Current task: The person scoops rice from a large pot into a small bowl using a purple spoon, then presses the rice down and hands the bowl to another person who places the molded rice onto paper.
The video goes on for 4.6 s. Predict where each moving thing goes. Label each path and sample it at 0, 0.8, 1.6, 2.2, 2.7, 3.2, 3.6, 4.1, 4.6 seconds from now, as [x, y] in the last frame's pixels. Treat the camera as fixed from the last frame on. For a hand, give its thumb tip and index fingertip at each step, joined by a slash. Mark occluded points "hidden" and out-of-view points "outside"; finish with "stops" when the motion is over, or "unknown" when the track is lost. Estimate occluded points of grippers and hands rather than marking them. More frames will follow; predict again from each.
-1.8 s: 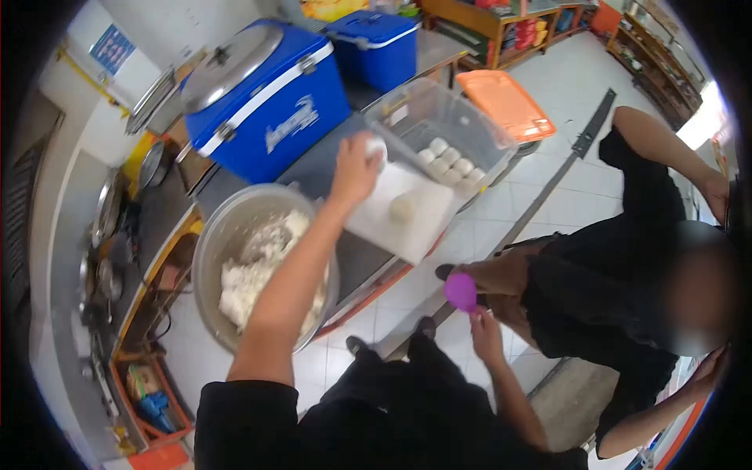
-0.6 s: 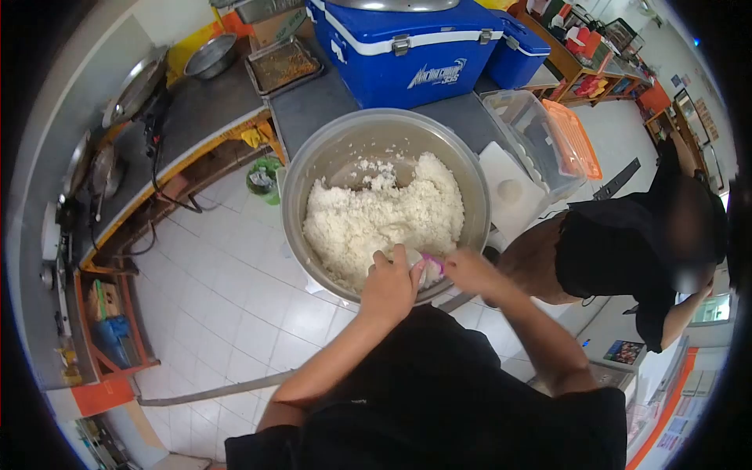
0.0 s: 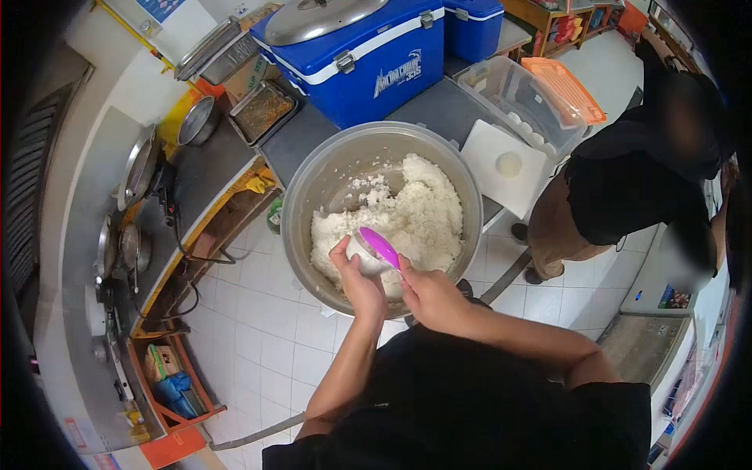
purple plastic rice spoon: [381, 247] [396, 255] [381, 227] [398, 179] [362, 209] [321, 224] [360, 195] [335, 233] [318, 218]
small white bowl: [368, 255] [354, 245] [361, 246] [317, 266] [275, 362] [288, 372] [291, 367] [303, 366] [304, 377]
left hand: [354, 257]/[348, 237] [330, 250]/[328, 233] [326, 245]/[344, 231] [281, 270]/[300, 247] [249, 369]/[268, 339] [268, 380]/[280, 356] [268, 375]/[286, 349] [282, 375]/[299, 352] [283, 388]/[299, 363]
right hand: [403, 288]/[399, 258] [423, 268]/[421, 279] [400, 245]/[411, 252] [425, 181]/[428, 184] [376, 203]/[382, 204] [328, 212]/[331, 210] [363, 186]/[369, 176] [341, 226]/[347, 223] [324, 204]/[331, 194]

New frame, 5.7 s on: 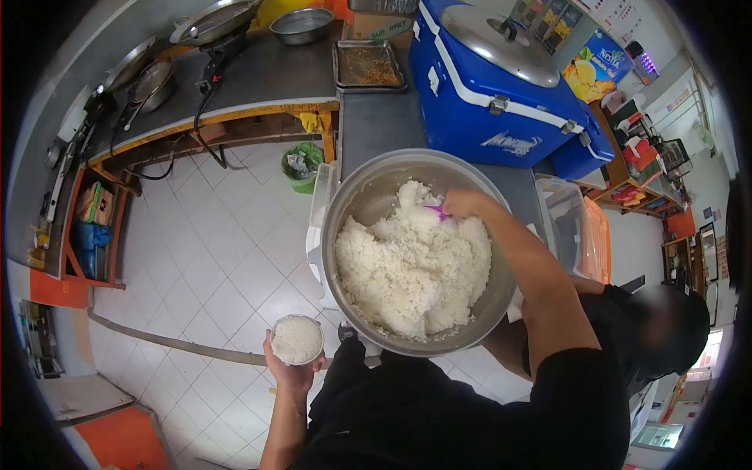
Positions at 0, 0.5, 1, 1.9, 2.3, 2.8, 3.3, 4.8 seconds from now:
purple plastic rice spoon: [438, 211] [398, 290] [411, 198] [449, 219] [424, 242] [457, 281] [437, 300] [478, 284]
small white bowl: [297, 340] [298, 332] [288, 355] [272, 342] [271, 357] [299, 334] [421, 294] [412, 312]
left hand: [265, 331]/[303, 322] [265, 323]/[303, 314] [254, 346]/[288, 331] [237, 329]/[271, 314] [237, 344]/[272, 331] [270, 313]/[311, 306] [402, 294]/[418, 263] [384, 303]/[416, 273]
right hand: [446, 216]/[452, 219] [422, 310]/[412, 297] [416, 204]/[419, 203] [460, 220]/[462, 219] [439, 252]/[441, 258] [474, 306]/[474, 293] [443, 334]/[442, 338] [488, 313]/[491, 287]

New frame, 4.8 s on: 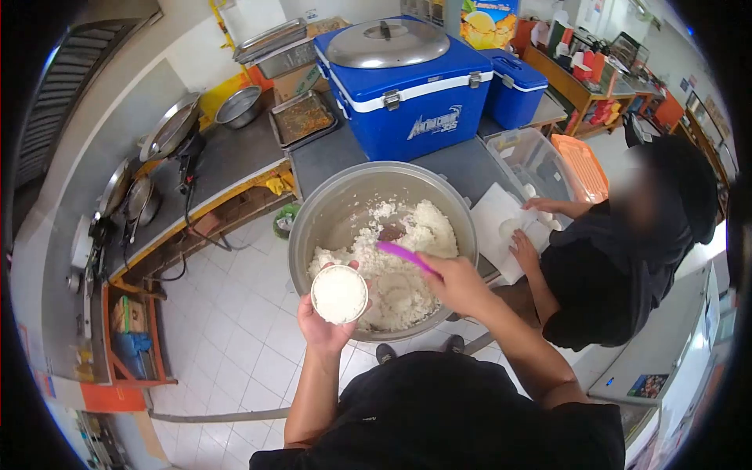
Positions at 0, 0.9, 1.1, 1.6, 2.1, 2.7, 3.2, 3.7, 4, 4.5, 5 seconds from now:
purple plastic rice spoon: [403, 254] [522, 385] [520, 427] [544, 394] [533, 411] [553, 385] [533, 410] [522, 356] [480, 283] [407, 305] [415, 268]
small white bowl: [340, 294] [452, 298] [511, 289] [525, 269] [499, 283] [490, 277] [502, 219] [519, 316] [438, 314] [304, 313] [355, 295]
left hand: [311, 292]/[333, 262] [457, 292]/[466, 279] [499, 275]/[525, 273] [517, 261]/[532, 257] [488, 275]/[504, 271] [475, 271]/[489, 265] [509, 217]/[500, 207] [510, 296]/[519, 294] [410, 291]/[436, 275] [281, 314]/[289, 296] [339, 287]/[351, 276]
right hand: [425, 276]/[418, 252] [521, 393]/[521, 396] [512, 430]/[511, 433] [542, 402]/[538, 405] [531, 420]/[527, 423] [552, 395]/[548, 396] [531, 419]/[527, 420] [533, 369]/[528, 368] [505, 296]/[503, 287] [411, 308]/[416, 309] [418, 273]/[424, 272]

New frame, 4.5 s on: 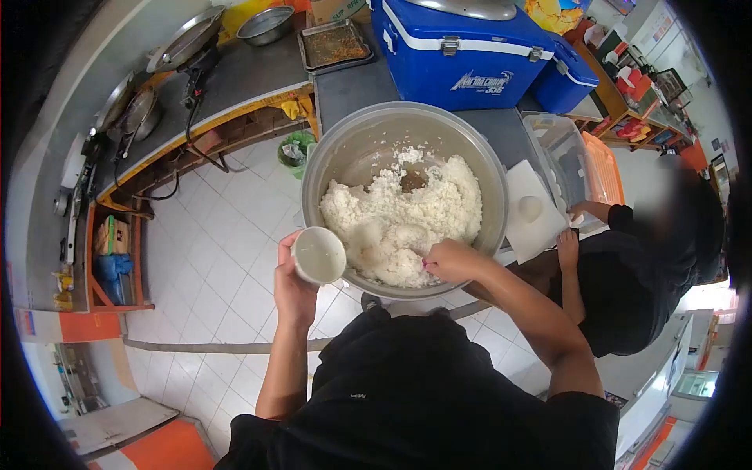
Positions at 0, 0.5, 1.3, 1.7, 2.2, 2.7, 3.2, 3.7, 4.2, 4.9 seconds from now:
purple plastic rice spoon: [425, 263] [457, 228] [395, 228] [423, 168] [391, 170] [381, 171] [367, 203] [416, 202] [395, 202] [392, 226]
small white bowl: [318, 256] [381, 244] [375, 223] [359, 223] [297, 258] [295, 258] [355, 206] [366, 204] [380, 216] [375, 221]
left hand: [292, 254]/[303, 233] [366, 232]/[379, 221] [370, 228]/[367, 202] [339, 225]/[343, 201] [267, 263]/[282, 241] [264, 255]/[289, 240] [346, 202]/[344, 185] [348, 201]/[351, 184] [353, 201]/[364, 189] [338, 205]/[363, 193]
right hand: [430, 268]/[434, 269] [461, 235]/[465, 235] [420, 247]/[420, 250] [442, 183]/[443, 188] [408, 170]/[412, 170] [396, 178]/[397, 181] [391, 245]/[393, 213] [431, 231]/[421, 239] [419, 223]/[424, 231] [419, 249]/[417, 257]

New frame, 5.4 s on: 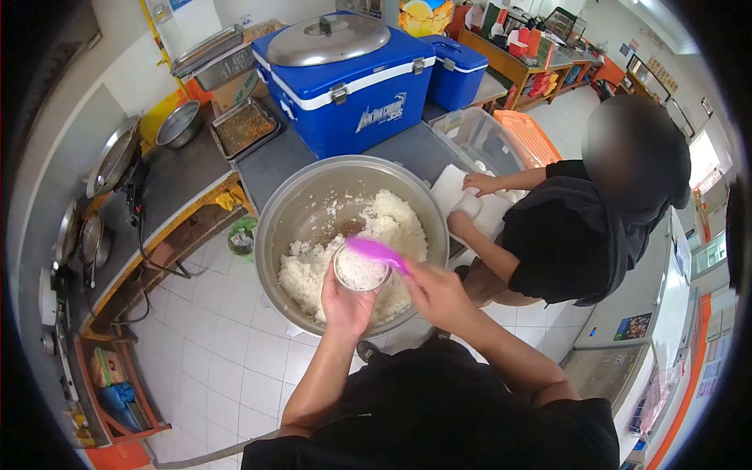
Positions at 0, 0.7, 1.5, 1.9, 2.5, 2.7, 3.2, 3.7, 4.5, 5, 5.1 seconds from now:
purple plastic rice spoon: [376, 251] [499, 313] [502, 304] [469, 249] [389, 294] [389, 295] [346, 248] [378, 247] [374, 277] [330, 287] [343, 256]
small white bowl: [361, 267] [463, 269] [479, 197] [409, 291] [283, 326] [291, 315] [341, 274] [327, 281] [312, 309] [326, 292] [324, 283]
left hand: [328, 262]/[356, 242] [450, 261]/[465, 255] [482, 196]/[471, 188] [377, 283]/[399, 268] [255, 329]/[271, 309] [270, 315]/[276, 300] [317, 269]/[335, 255] [307, 282]/[309, 266] [279, 303]/[295, 292] [301, 279]/[315, 275] [297, 276]/[309, 267]
right hand: [409, 280]/[405, 260] [513, 324]/[511, 325] [519, 313]/[515, 313] [491, 261]/[486, 257] [405, 287]/[410, 284] [396, 295]/[403, 291] [380, 253]/[380, 245] [402, 253]/[406, 252] [398, 281]/[400, 283] [375, 305]/[356, 281] [377, 278]/[364, 256]

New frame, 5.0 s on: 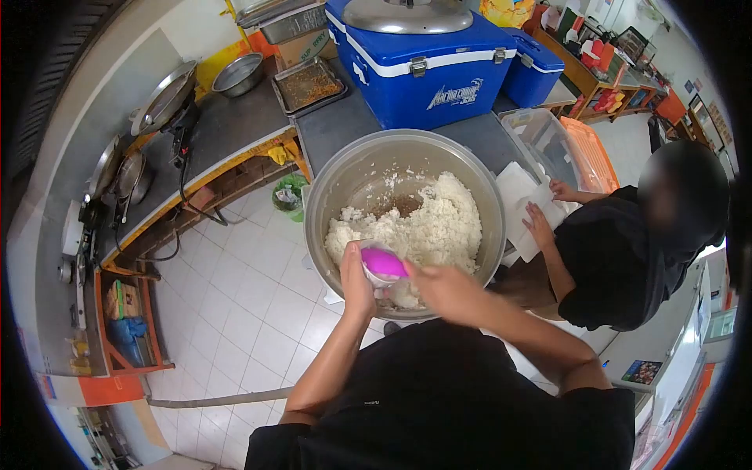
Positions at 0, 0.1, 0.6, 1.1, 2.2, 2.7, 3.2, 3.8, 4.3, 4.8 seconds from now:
purple plastic rice spoon: [384, 262] [406, 232] [391, 243] [409, 173] [425, 264] [414, 235] [405, 210] [421, 267] [474, 254] [532, 308]
small white bowl: [377, 266] [379, 256] [368, 257] [315, 307] [297, 336] [311, 331] [314, 332] [322, 321] [394, 291] [543, 218]
left hand: [354, 248]/[369, 245] [352, 244]/[366, 236] [358, 259]/[353, 236] [274, 308]/[304, 284] [263, 338]/[284, 317] [272, 329]/[298, 307] [275, 332]/[299, 311] [282, 315]/[313, 295] [359, 287]/[388, 267] [543, 208]/[537, 200]
right hand: [427, 289]/[412, 261] [437, 262]/[428, 237] [414, 269]/[401, 258] [419, 184]/[421, 181] [444, 274]/[422, 265] [455, 184]/[456, 186] [419, 212]/[421, 212] [444, 277]/[439, 271] [499, 266]/[489, 255] [543, 326]/[539, 324]

